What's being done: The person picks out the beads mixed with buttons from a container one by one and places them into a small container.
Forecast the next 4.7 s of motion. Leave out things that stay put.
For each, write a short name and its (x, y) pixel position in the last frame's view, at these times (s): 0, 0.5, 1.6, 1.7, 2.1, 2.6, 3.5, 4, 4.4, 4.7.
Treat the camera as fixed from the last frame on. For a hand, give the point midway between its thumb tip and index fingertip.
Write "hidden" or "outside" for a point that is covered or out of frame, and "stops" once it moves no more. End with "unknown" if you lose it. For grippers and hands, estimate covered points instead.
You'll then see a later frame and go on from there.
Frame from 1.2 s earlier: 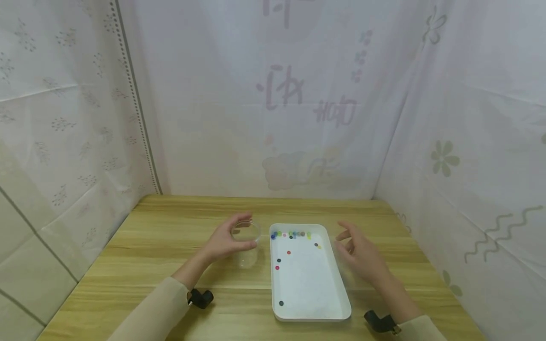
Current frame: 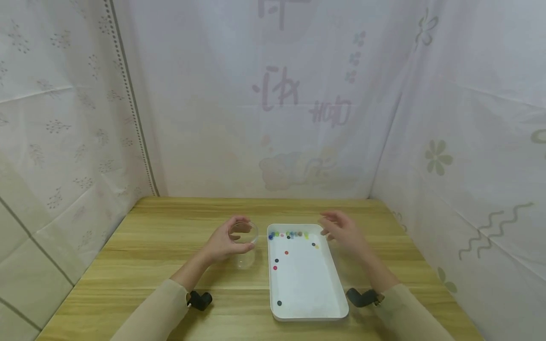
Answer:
right hand: (330, 218) (310, 220) (289, 226) (287, 229) (283, 236) (281, 238) (281, 244) (280, 244) (281, 241) (282, 239)

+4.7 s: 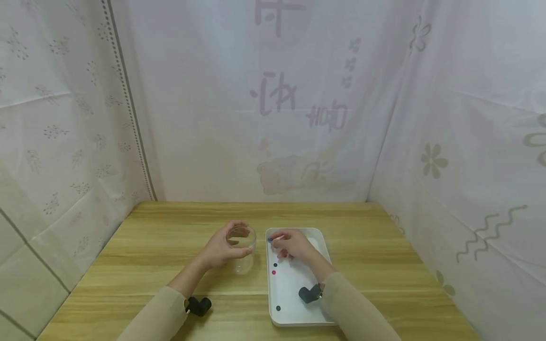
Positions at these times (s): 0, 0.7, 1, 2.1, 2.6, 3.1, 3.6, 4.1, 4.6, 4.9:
blue bead: (270, 240) (276, 230) (278, 228) (273, 218) (260, 220) (251, 226) (244, 233) (241, 236) (240, 239) hidden
right hand: (280, 243) (285, 232) (288, 231) (281, 221) (269, 224) (259, 230) (253, 237) (251, 240) (249, 243) (252, 238)

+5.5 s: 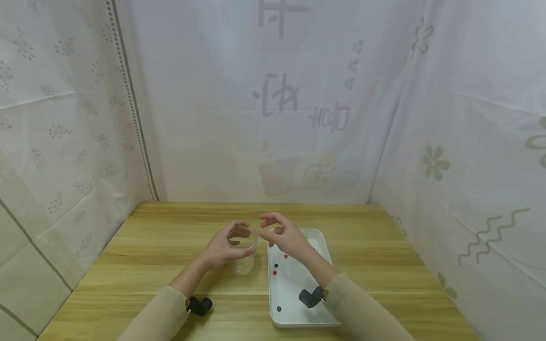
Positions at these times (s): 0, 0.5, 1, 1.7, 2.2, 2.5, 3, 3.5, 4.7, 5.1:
right hand: (269, 226) (282, 225) (290, 227) (284, 237) (281, 242) (280, 242) (281, 246) (280, 248) (282, 238) (283, 233)

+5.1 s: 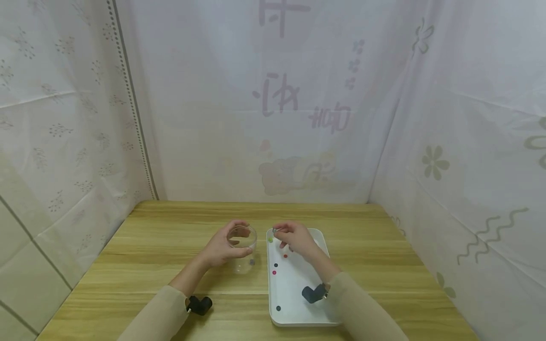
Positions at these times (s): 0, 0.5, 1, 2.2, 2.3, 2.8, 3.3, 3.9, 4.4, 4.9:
gray-green bead: (275, 230) (272, 225) (264, 223) (244, 232) (243, 233) hidden hidden hidden hidden hidden
right hand: (283, 232) (280, 229) (272, 226) (253, 237) (252, 237) (251, 239) (269, 225) (292, 222) (291, 227) (284, 234)

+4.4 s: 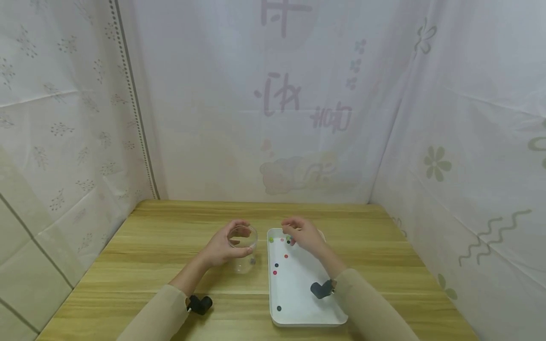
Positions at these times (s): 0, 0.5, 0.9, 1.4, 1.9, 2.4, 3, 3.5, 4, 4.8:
yellow-green bead: (270, 240) (270, 240) (270, 240) (270, 240) (270, 242) (271, 244) (271, 243) (272, 237) (274, 233) (273, 228)
right hand: (292, 227) (285, 234) (281, 242) (281, 243) (281, 245) (280, 247) (280, 245) (282, 241) (283, 236) (282, 231)

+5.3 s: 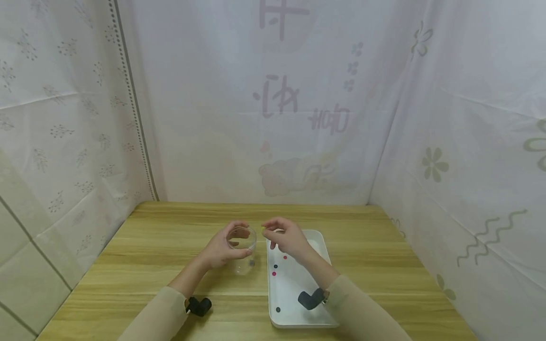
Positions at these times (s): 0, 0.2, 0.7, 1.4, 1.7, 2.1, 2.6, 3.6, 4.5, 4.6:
yellow-green bead: (263, 228) (258, 228) (250, 229) (242, 236) (242, 241) hidden hidden hidden hidden hidden
right hand: (272, 230) (267, 230) (258, 232) (252, 239) (252, 241) (261, 230) (285, 223) (314, 235) (302, 239) (301, 239)

